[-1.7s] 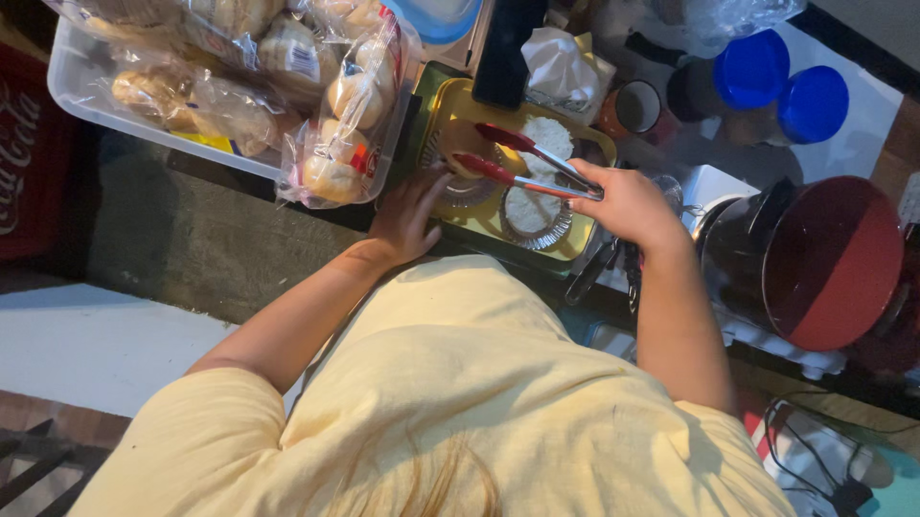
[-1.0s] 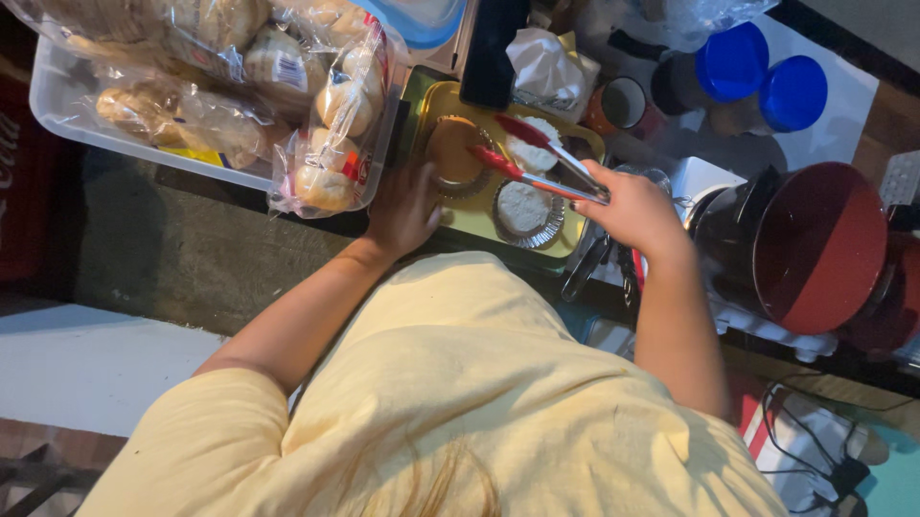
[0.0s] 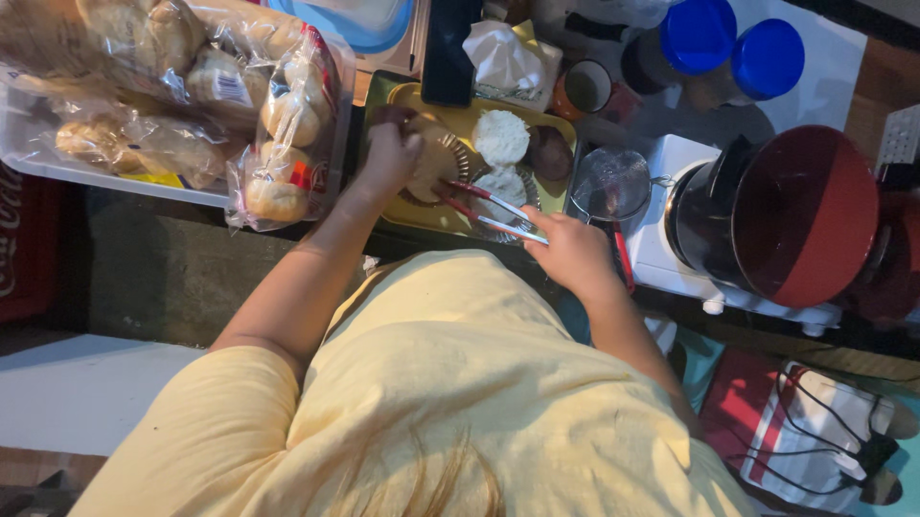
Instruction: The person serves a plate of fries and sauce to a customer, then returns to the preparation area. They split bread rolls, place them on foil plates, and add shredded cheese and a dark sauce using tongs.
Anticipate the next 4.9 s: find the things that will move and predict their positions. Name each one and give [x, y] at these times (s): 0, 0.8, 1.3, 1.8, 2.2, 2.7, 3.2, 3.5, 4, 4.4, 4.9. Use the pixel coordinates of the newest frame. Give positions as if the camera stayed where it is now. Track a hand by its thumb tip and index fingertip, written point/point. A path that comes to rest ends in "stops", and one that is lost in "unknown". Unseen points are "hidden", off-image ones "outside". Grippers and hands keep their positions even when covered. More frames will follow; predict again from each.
red-tipped metal tongs: [496, 214] [524, 206] [515, 211] [480, 151] [493, 144] [572, 181] [670, 228] [631, 318] [581, 262] [599, 255] [599, 255]
top half of bread roll: [425, 151] [427, 122] stops
round dark blue jar lid: [768, 57] [768, 57] [768, 57] [768, 57] [768, 57] [768, 57] hidden hidden hidden hidden [749, 79]
left hand: [418, 133]/[412, 111] [417, 124]/[417, 85] [426, 187]/[426, 136] [415, 221]/[424, 207] [413, 215]/[422, 194] [476, 252]/[494, 226] [536, 298]/[549, 292] [514, 243]/[534, 206] [501, 231]/[522, 196] [473, 204]/[485, 179] [384, 265]/[388, 211]
right hand: [526, 245]/[525, 207] [546, 251]/[555, 211] [532, 260]/[551, 221] [508, 195]/[517, 155] [512, 190]/[529, 152] [530, 235]/[522, 230] [619, 265]/[608, 258] [628, 362]/[655, 332] [573, 293]/[596, 268] [672, 245]/[699, 226] [709, 91]/[787, 34]

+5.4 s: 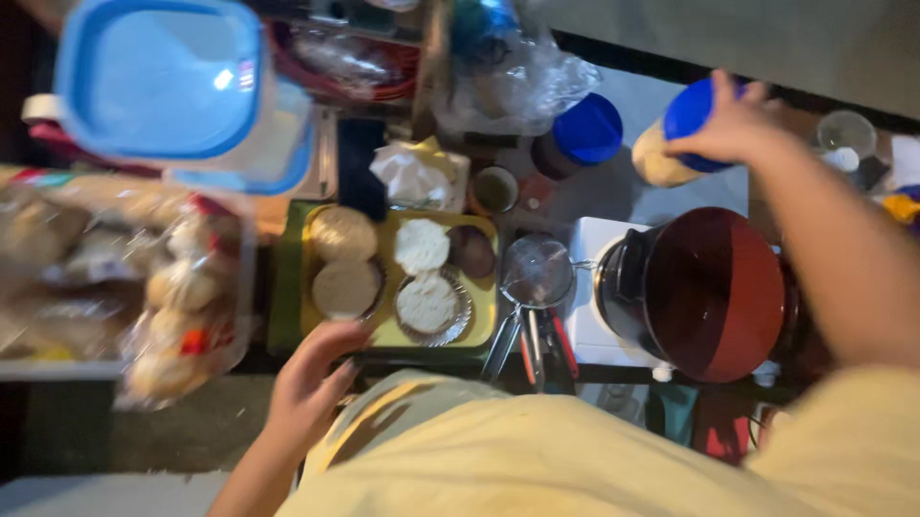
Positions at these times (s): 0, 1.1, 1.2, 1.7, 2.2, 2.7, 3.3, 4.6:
clear plastic jar of shredded mix: [673, 148] [255, 335] [234, 337] [222, 350] [223, 348] [236, 389] [184, 303] [198, 291]
round dark blue jar lid: [707, 124] [108, 481] [15, 461] [95, 474] [129, 413] [160, 513] [73, 342] [241, 8]
left hand: [351, 370]/[358, 334] [175, 304]/[264, 277] [155, 308]/[250, 278] [120, 323]/[231, 301] [70, 384]/[223, 287] [170, 344]/[259, 336] [30, 312]/[139, 226] [30, 345]/[105, 276]
right hand: [671, 154]/[725, 69] [239, 479]/[66, 511] outside outside/[3, 425] [179, 512]/[109, 292] [324, 458]/outside [195, 406]/outside outside

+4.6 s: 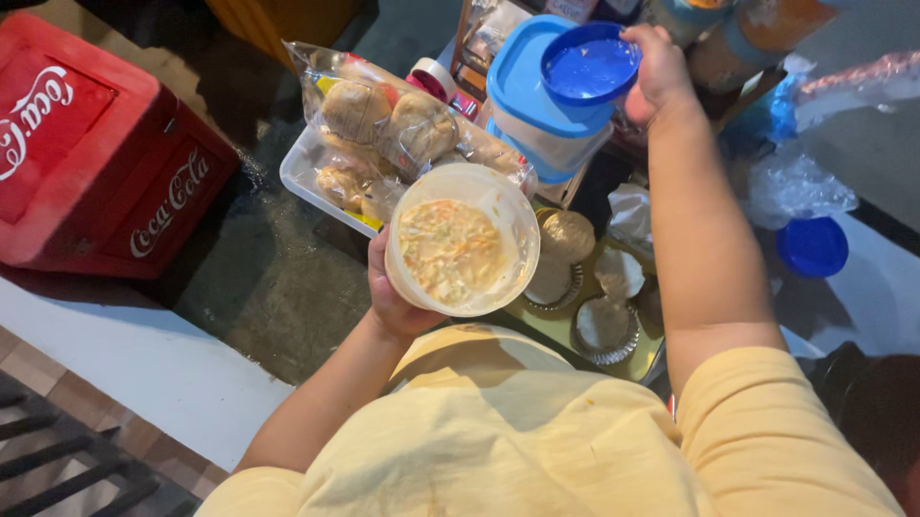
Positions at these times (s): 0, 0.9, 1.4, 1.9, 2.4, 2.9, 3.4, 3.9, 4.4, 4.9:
red-tipped metal tongs: [691, 423] [691, 423] [691, 423] [705, 413] [740, 449] outside [734, 455] outside [772, 429] [841, 427]
clear plastic jar of shredded mix: [460, 241] [448, 265] [487, 273] [522, 297] [513, 287] [495, 285] [545, 333] [564, 358] [555, 312] [562, 323]
round dark blue jar lid: [591, 65] [575, 97] stops
left hand: [389, 225]/[450, 203] [438, 244]/[499, 254] [469, 274]/[527, 286] [504, 304]/[561, 317] [483, 348]/[533, 312] [475, 290]/[535, 303] [497, 297]/[561, 296] [510, 318]/[585, 312] [477, 291]/[561, 275] [488, 298]/[549, 286]
right hand: [630, 30]/[624, 26] [567, 393]/[586, 372] [706, 460]/[720, 458] [645, 424]/[679, 402] [704, 447]/[719, 457] [709, 499]/[702, 474] [643, 459]/[628, 439] [800, 462]/[808, 454] [666, 403]/[659, 397] [801, 473]/[813, 394]

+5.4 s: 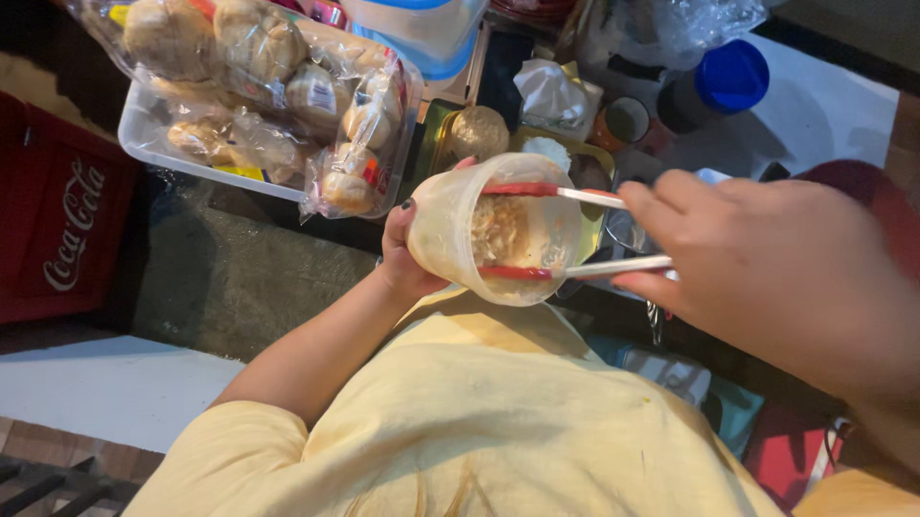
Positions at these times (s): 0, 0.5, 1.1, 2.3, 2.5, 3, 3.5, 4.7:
red-tipped metal tongs: [589, 233] [614, 229] [613, 217] [658, 205] [681, 212] [720, 196] [591, 239] [597, 250]
clear plastic jar of shredded mix: [492, 230] [483, 218] [498, 209] [527, 197] [535, 198] [493, 198] [464, 207] [459, 208]
left hand: [403, 207]/[478, 161] [402, 201]/[470, 176] [421, 201]/[476, 162] [473, 173]/[530, 163] [479, 175]/[535, 164] [425, 193]/[485, 174] [396, 207]/[455, 182] [391, 208]/[451, 184]
right hand: [627, 289]/[643, 198] [667, 277]/[670, 204] [657, 249]/[662, 194] [710, 254]/[729, 206] [724, 262]/[745, 214] [760, 251]/[788, 202] [613, 274]/[624, 242] [612, 281]/[628, 254]

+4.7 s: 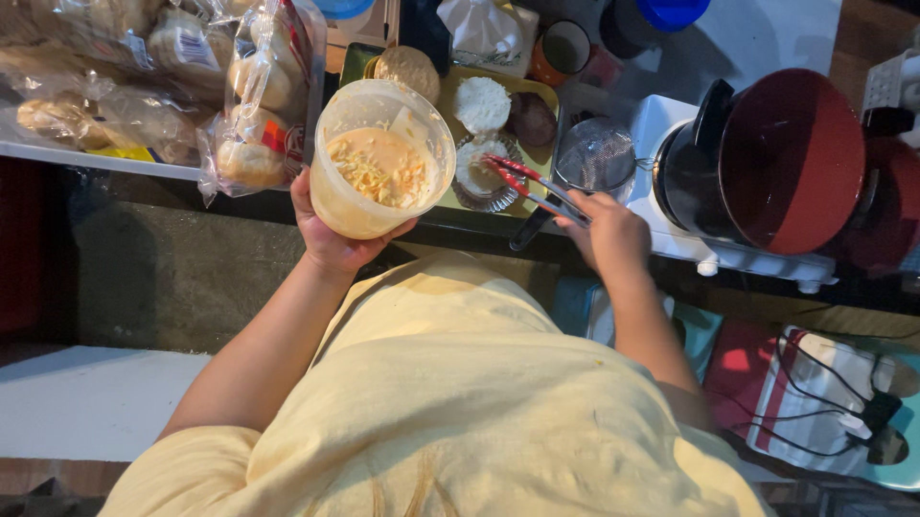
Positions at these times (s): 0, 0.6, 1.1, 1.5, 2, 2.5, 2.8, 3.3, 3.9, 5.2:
red-tipped metal tongs: [538, 190] [540, 187] [539, 194] [601, 173] [468, 182] [471, 183] [488, 168] [492, 168] [493, 159] [490, 117]
clear plastic jar of shredded mix: [379, 161] [378, 160] [380, 159] [394, 164] [405, 166] [405, 171] [396, 164] [402, 171] [402, 167] [381, 174]
left hand: [298, 170]/[368, 134] [298, 170]/[365, 133] [300, 168]/[369, 134] [307, 160]/[379, 126] [316, 159]/[393, 110] [319, 158]/[390, 105] [312, 158]/[386, 122] [323, 172]/[381, 115] [325, 174]/[384, 137] [313, 189]/[367, 153]
right hand: [554, 221]/[568, 191] [558, 220]/[571, 195] [557, 229]/[570, 201] [632, 226]/[647, 158] [503, 222]/[504, 164] [514, 214]/[513, 157] [539, 200]/[537, 148] [543, 190]/[540, 139] [545, 182]/[540, 131] [546, 145]/[537, 96]

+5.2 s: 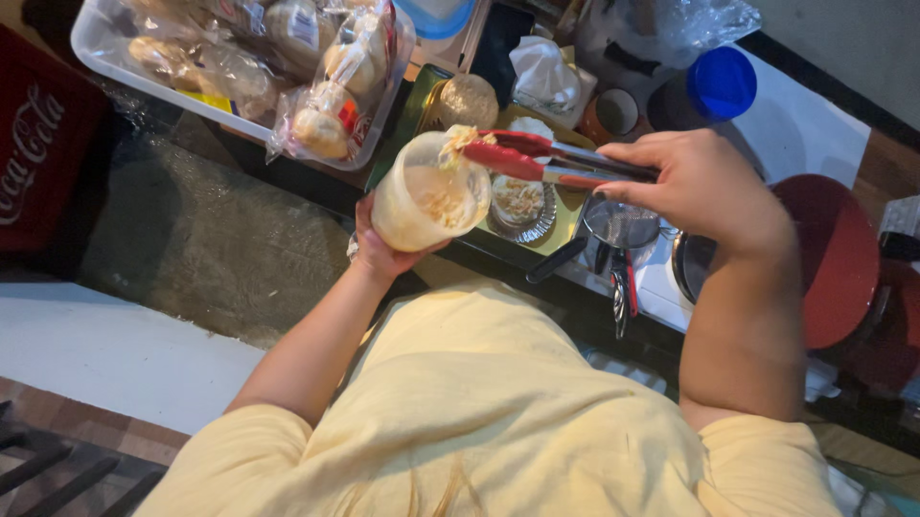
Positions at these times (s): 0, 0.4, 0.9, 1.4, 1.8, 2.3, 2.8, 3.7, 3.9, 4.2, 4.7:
red-tipped metal tongs: [553, 161] [516, 155] [501, 176] [502, 183] [496, 175] [495, 179] [500, 184] [503, 174] [505, 183] [505, 184] [548, 183]
clear plastic jar of shredded mix: [428, 194] [401, 228] [392, 226] [386, 227] [390, 225] [388, 224] [388, 222] [387, 221] [387, 221] [390, 220] [384, 224]
left hand: [363, 192]/[419, 172] [341, 231]/[394, 205] [330, 228]/[386, 202] [323, 229]/[378, 203] [325, 228]/[382, 201] stops
right hand: [603, 197]/[602, 152] [544, 184]/[555, 150] [524, 210]/[533, 173] [524, 211]/[531, 183] [518, 201]/[525, 176] [514, 208]/[522, 183] [519, 211]/[527, 187] [519, 208]/[533, 176] [521, 218]/[534, 185] [520, 220]/[532, 186] [564, 211]/[541, 220]

